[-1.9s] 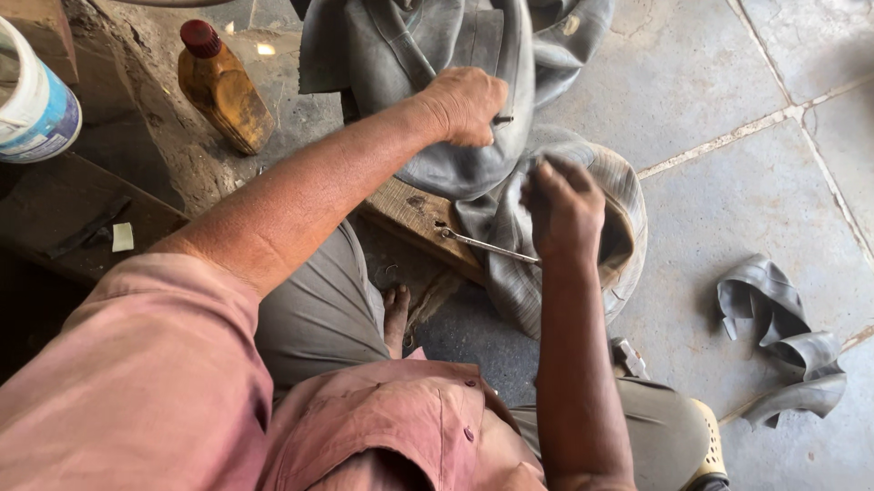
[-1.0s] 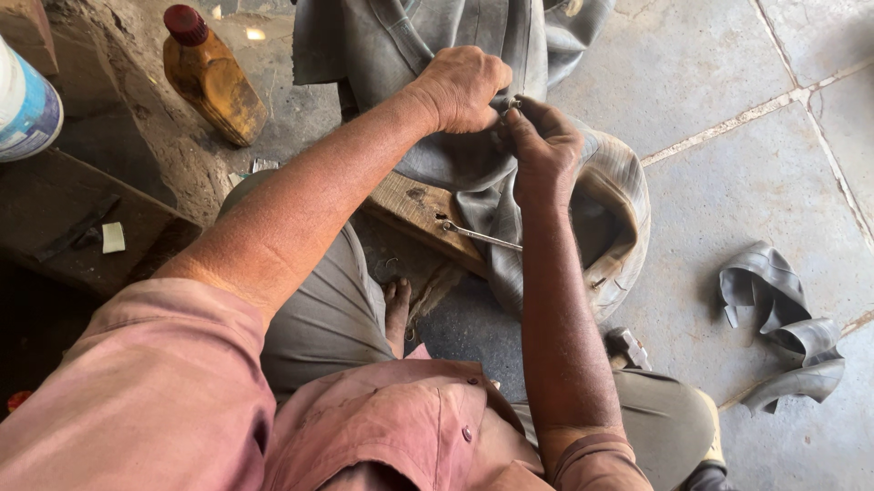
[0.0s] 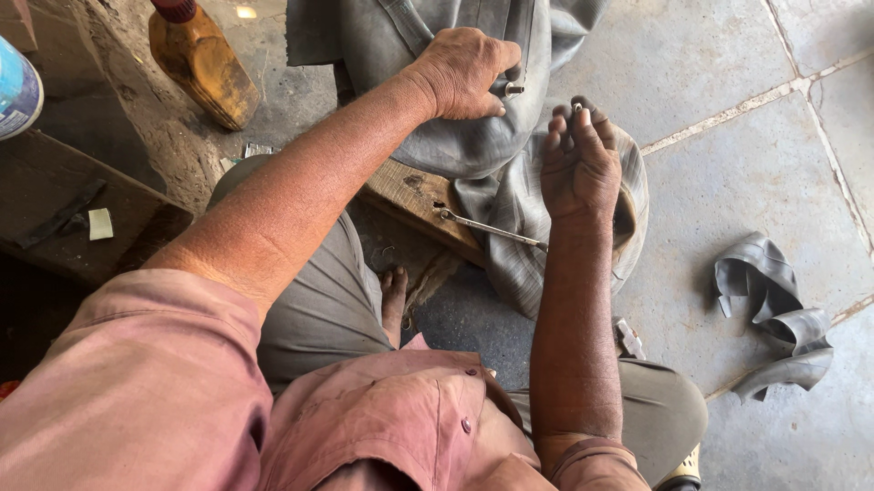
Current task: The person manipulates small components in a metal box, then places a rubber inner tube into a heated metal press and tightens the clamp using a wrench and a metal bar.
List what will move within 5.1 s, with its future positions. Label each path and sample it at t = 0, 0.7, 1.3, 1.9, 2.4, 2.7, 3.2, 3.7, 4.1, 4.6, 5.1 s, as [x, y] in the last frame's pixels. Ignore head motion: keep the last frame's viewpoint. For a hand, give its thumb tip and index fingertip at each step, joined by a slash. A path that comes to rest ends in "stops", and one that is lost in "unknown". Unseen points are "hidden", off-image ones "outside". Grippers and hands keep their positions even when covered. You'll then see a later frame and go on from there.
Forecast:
grey rubber inner tube with metal valve: [457, 27] [456, 25] [457, 20] [453, 13] [457, 12] [456, 17] [455, 15] [453, 16] [456, 20] [479, 14] [460, 21]
small metal valve nut: [578, 108] [522, 86] [518, 86] [512, 87] [519, 95] [522, 95] [518, 92] [520, 98] hidden hidden hidden
left hand: [499, 110]/[504, 73] [500, 110]/[508, 72] [496, 100]/[506, 75] [496, 104]/[506, 76] [499, 112]/[506, 84] [501, 109]/[502, 80] [499, 104]/[510, 58] [495, 114]/[510, 61] [496, 116]/[513, 58] [502, 129]/[519, 73] [484, 123]/[495, 95]
right hand: [585, 115]/[582, 106] [522, 90]/[528, 92] [521, 96]/[522, 80] [516, 93]/[527, 89] [517, 105]/[532, 87] [521, 124]/[537, 98] [524, 118]/[537, 88] [528, 122]/[530, 95] [529, 119]/[531, 89] [516, 119]/[525, 108] [511, 114]/[517, 109]

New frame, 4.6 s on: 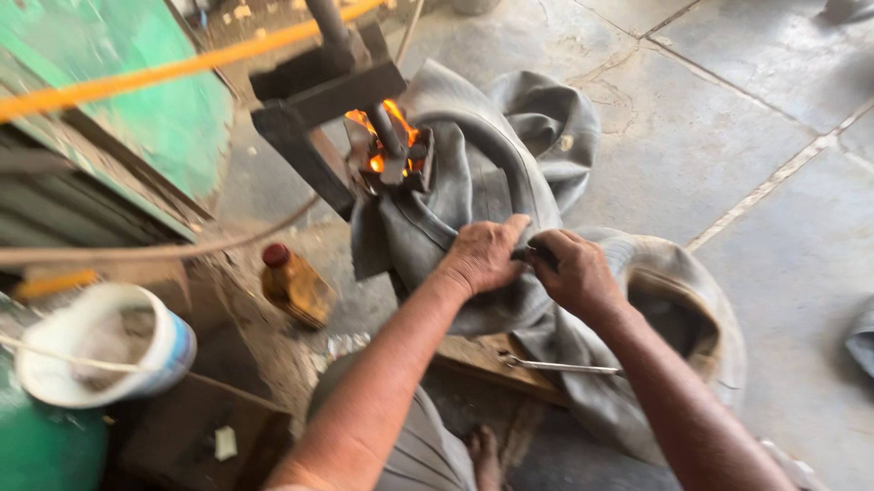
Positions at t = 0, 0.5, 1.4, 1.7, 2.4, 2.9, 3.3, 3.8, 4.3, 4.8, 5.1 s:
grey rubber inner tube with metal valve: [478, 191] [466, 198] [448, 216] [442, 216] [452, 201] [453, 200] [453, 197] [448, 202] [444, 190] stops
left hand: [526, 264]/[524, 219] [511, 262]/[512, 238] [504, 255]/[486, 252] [500, 255]/[484, 256] [505, 255]/[491, 254] [504, 257]/[491, 256] [501, 260]/[490, 258] [499, 244]/[487, 250] [486, 241]/[477, 241] stops
right hand: [532, 258]/[535, 247] [528, 252]/[532, 247] [504, 252]/[506, 245] [504, 256]/[504, 246] [512, 256]/[517, 253] [510, 257]/[517, 255] [505, 263]/[520, 258] [503, 248]/[518, 255] [502, 245]/[504, 239] stops

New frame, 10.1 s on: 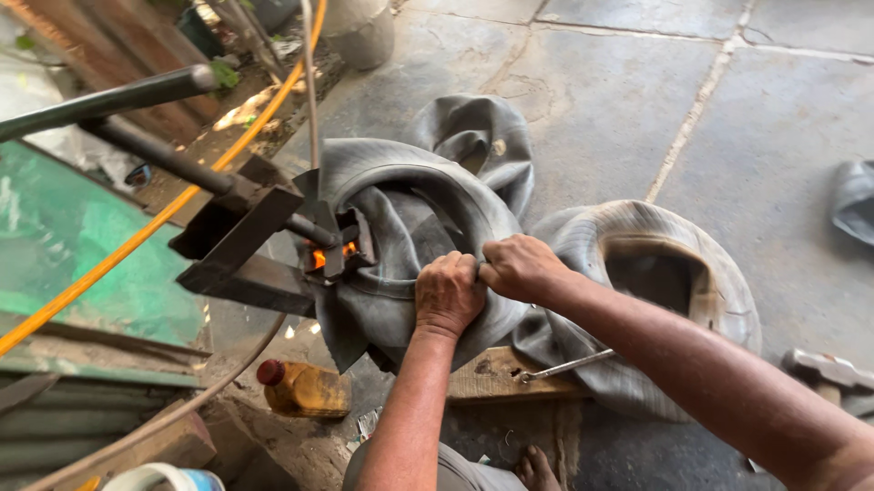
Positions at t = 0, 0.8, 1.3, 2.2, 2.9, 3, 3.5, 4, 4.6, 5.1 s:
silver ring wrench: [582, 361] [582, 361] [582, 361] [594, 352] [580, 353] [581, 354] [591, 342] [605, 356] [587, 405] [587, 267]
grey rubber inner tube with metal valve: [423, 235] [425, 227] [428, 222] [446, 216] [440, 201] [440, 201] [440, 205] stops
left hand: [476, 266]/[469, 275] [488, 267]/[480, 271] [491, 264]/[483, 270] [507, 255]/[487, 251] stops
right hand: [487, 265]/[501, 269] [498, 271]/[506, 268] [498, 268]/[517, 266] [598, 350]/[597, 342] [590, 357]/[584, 347] [591, 355]/[585, 348] [591, 347]/[591, 343] [617, 364]/[598, 361] [609, 423]/[585, 409] [580, 284]/[568, 277]

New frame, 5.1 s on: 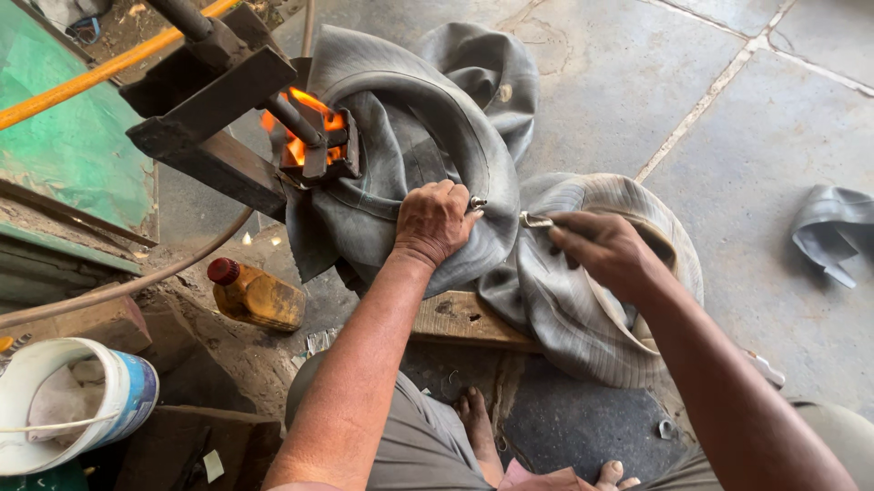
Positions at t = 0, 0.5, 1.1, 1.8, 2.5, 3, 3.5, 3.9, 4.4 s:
silver ring wrench: [563, 222] [518, 210] [533, 117] [512, 127] [507, 259] [448, 132] [541, 199] [545, 175] [543, 191]
right hand: [556, 237]/[542, 231] [515, 213]/[506, 204] [508, 191]/[510, 192] [501, 186]/[505, 172] [542, 343]/[523, 333] [443, 72]/[452, 79] [585, 197]/[583, 191] [585, 154]/[585, 147] [577, 182]/[579, 181]

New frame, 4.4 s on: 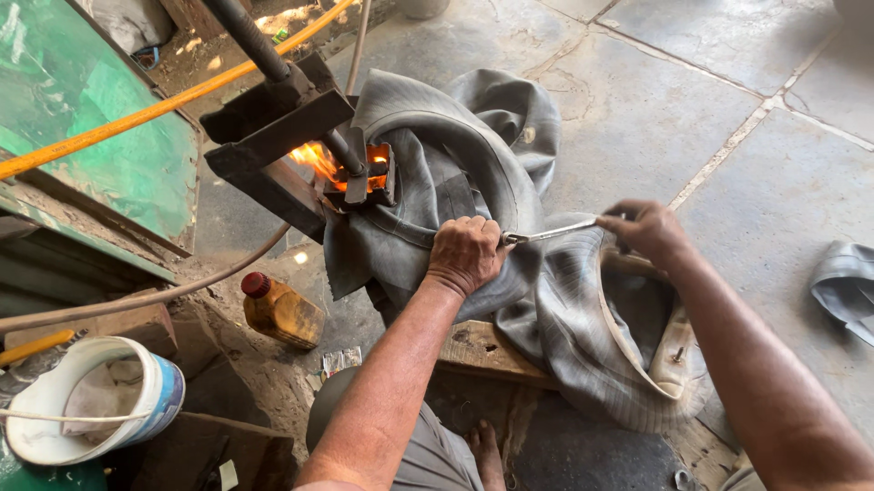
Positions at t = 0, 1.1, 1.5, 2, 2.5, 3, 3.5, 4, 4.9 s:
silver ring wrench: [567, 229] [520, 175] [515, 177] [516, 184] [555, 223] [502, 310] [492, 306] [555, 190] [556, 257]
left hand: [512, 246]/[488, 243] [507, 259]/[487, 255] [502, 257]/[489, 241] [504, 255]/[485, 249] [510, 255]/[489, 248] [504, 244]/[483, 249] [503, 242]/[486, 247] [494, 239]/[484, 249] [512, 250]/[491, 246]
right hand: [600, 223]/[601, 222] [524, 111]/[519, 122] [516, 107]/[531, 109] [517, 165]/[502, 128] [577, 207]/[586, 195] [501, 352]/[493, 362] [469, 398]/[472, 385] [597, 112]/[587, 124] [565, 268]/[576, 283]

